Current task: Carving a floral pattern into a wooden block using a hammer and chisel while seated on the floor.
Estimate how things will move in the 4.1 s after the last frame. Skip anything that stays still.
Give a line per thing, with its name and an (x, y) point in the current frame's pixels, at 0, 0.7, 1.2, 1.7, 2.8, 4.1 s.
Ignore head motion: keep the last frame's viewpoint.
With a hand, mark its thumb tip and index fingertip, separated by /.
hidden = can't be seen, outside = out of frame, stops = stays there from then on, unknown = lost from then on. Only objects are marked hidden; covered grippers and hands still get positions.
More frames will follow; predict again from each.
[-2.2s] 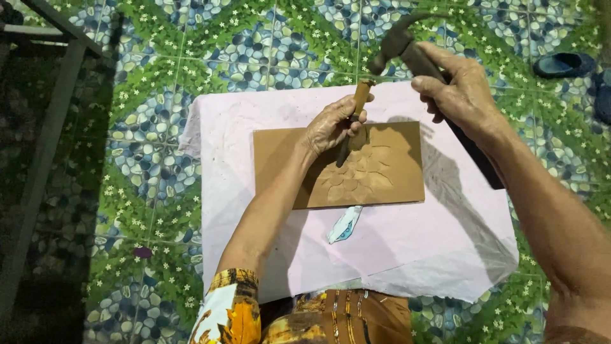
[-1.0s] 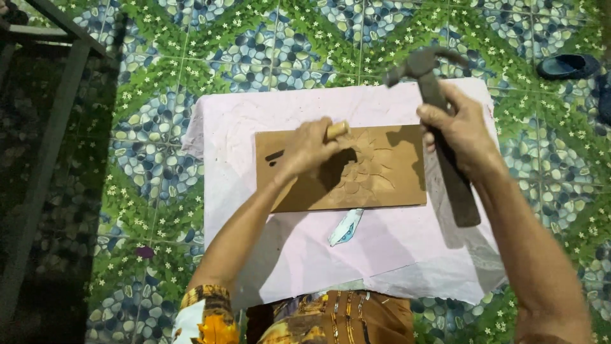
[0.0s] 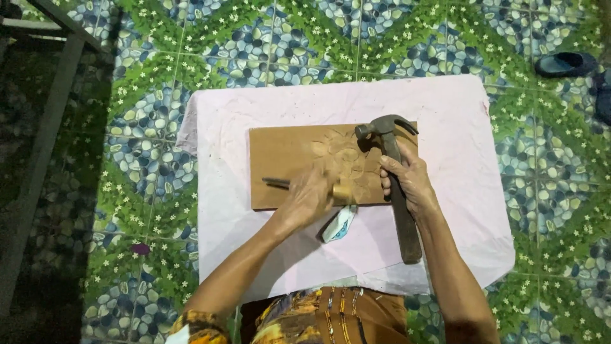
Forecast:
claw hammer: (395, 174) (395, 174) (395, 175) (413, 115) (428, 92) (437, 103)
wooden-handled chisel: (306, 187) (319, 125) (326, 121) (336, 120) (345, 124) (349, 126)
left hand: (332, 201)/(332, 186) (312, 92)/(317, 99) (317, 91)/(334, 86) (329, 93)/(345, 94) (343, 99)/(362, 99) (351, 94)/(372, 101)
right hand: (382, 158)/(387, 143) (381, 157)/(386, 141) (382, 159)/(387, 143) (392, 104)/(397, 75) (408, 90)/(407, 58) (417, 100)/(415, 69)

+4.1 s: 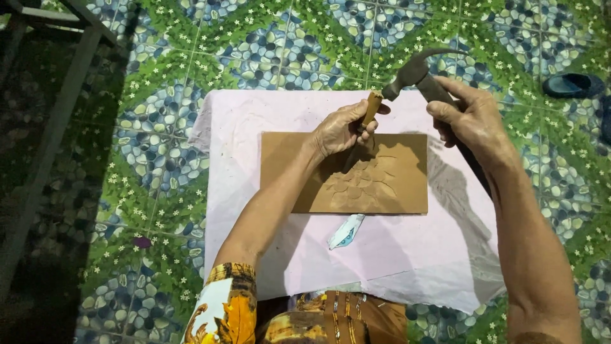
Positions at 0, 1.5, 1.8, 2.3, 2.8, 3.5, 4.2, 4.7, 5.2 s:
claw hammer: (449, 113) (467, 135) (470, 156) (422, 232) (420, 230) (417, 227) (413, 225) (417, 220) (418, 230)
wooden-handled chisel: (361, 131) (365, 138) (355, 144) (291, 189) (307, 190) (307, 178) (296, 165) (373, 212) (388, 207)
left hand: (365, 100)/(385, 108) (373, 104)/(392, 110) (364, 104)/(385, 114) (312, 195)/(335, 168) (329, 200)/(341, 182) (333, 189)/(343, 160) (328, 173)/(329, 147) (406, 241)/(404, 217) (431, 236)/(434, 209)
right hand: (430, 108)/(429, 78) (450, 122)/(451, 92) (457, 142)/(456, 115) (402, 223)/(413, 200) (400, 222)/(410, 199) (396, 219)/(410, 196) (395, 218)/(409, 194) (397, 226)/(411, 198) (393, 232)/(408, 204)

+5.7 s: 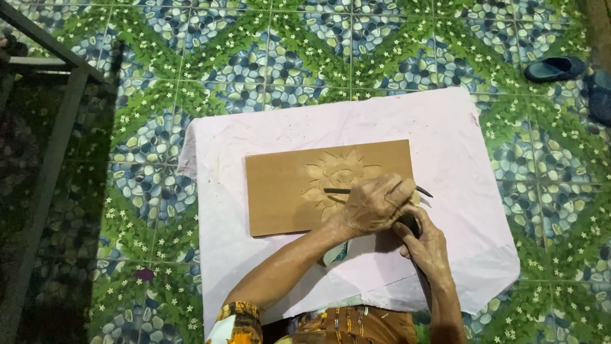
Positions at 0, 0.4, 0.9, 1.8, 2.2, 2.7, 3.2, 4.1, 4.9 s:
claw hammer: (412, 229) (411, 228) (410, 230) (426, 256) (420, 274) (407, 272) (400, 270) (410, 270) (430, 252)
wooden-handled chisel: (370, 195) (359, 183) (356, 187) (345, 189) (344, 196) (331, 193) (329, 191) (340, 216) (348, 199)
left hand: (416, 209)/(416, 184) (413, 193)/(390, 187) (399, 183)/(379, 188) (381, 186)/(368, 196) (372, 195)/(363, 204) (364, 202)/(353, 205) (359, 199)/(351, 203) (373, 221)/(361, 226) (396, 199)/(372, 199)
right hand: (394, 225)/(399, 211) (395, 225)/(404, 207) (394, 230)/(403, 206) (410, 243)/(422, 227) (405, 265)/(415, 250) (391, 268)/(399, 258) (383, 268)/(387, 263) (396, 264)/(401, 246) (425, 239)/(426, 226)

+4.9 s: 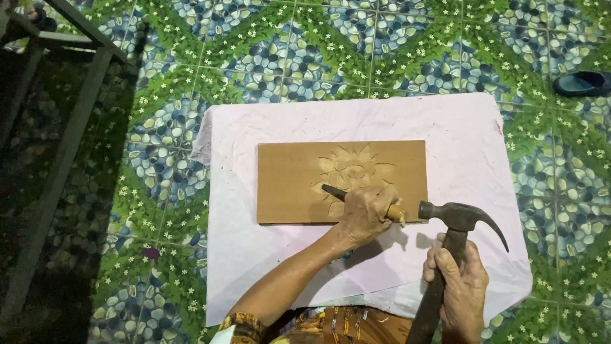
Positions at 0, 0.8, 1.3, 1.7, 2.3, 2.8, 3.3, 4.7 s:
claw hammer: (446, 266) (441, 268) (437, 269) (457, 270) (467, 266) (472, 277) stops
wooden-handled chisel: (364, 203) (368, 201) (297, 214) (254, 210) (240, 235) (246, 233) (240, 236) (249, 230)
left hand: (414, 208)/(388, 205) (410, 210)/(392, 205) (322, 202)/(334, 182) (287, 206)/(285, 197) (264, 237)/(260, 197) (272, 240)/(267, 199) (262, 233)/(266, 202) (271, 229)/(279, 209)
right hand: (440, 251)/(442, 238) (431, 257)/(433, 242) (428, 260)/(430, 244) (439, 262)/(444, 254) (455, 259)/(473, 244) (406, 207)/(427, 187) (424, 195)/(424, 191) (417, 187)/(428, 182)

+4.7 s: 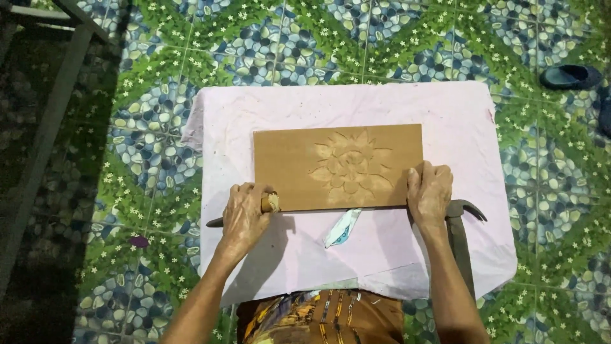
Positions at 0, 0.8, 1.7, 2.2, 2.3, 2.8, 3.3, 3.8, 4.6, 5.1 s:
claw hammer: (460, 253) (460, 253) (463, 249) (470, 255) (475, 257) (448, 245) (461, 238) (449, 230) (451, 243) (452, 246)
wooden-handled chisel: (243, 213) (248, 202) (365, 182) (364, 182) (365, 181) (370, 173) (370, 171) (368, 167) (369, 181) (297, 166)
left hand: (266, 213)/(273, 193) (288, 185)/(274, 196) (400, 187)/(388, 192) (404, 190)/(389, 191) (406, 189)/(389, 192) (410, 177)/(397, 178) (406, 174)/(399, 169) (411, 167)/(395, 167) (408, 179)/(396, 183) (335, 164)/(328, 157)
right hand: (410, 172)/(420, 167) (443, 196)/(455, 175) (450, 244)/(468, 235) (467, 245)/(472, 237) (477, 246)/(469, 240) (445, 236)/(444, 211) (461, 225)/(473, 198) (441, 215)/(468, 189) (444, 230)/(462, 206) (446, 232)/(462, 210)

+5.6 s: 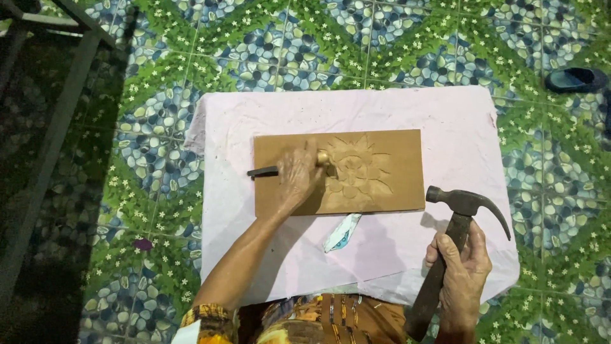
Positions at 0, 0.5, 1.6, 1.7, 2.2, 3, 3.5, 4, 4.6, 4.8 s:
claw hammer: (450, 250) (425, 257) (420, 258) (425, 258) (437, 269) (422, 270) (428, 269) (426, 269) (435, 244) (439, 236)
wooden-handled chisel: (289, 166) (371, 211) (360, 196) (359, 195) (357, 195) (354, 193) (352, 193) (355, 193) (362, 180) (359, 179)
left hand: (327, 162)/(316, 149) (419, 219)/(396, 222) (399, 198)/(382, 204) (397, 196)/(380, 204) (387, 202)/(381, 204) (386, 200)/(378, 204) (382, 206)/(377, 207) (384, 205)/(382, 202) (399, 166)/(385, 175) (394, 166)/(384, 173)
right hand: (442, 237)/(457, 215) (424, 236)/(425, 224) (414, 242)/(422, 217) (419, 245)/(431, 216) (424, 260)/(427, 248) (409, 263)/(410, 254) (414, 260)/(416, 248) (412, 261)/(413, 251) (426, 232)/(426, 224) (435, 219)/(434, 213)

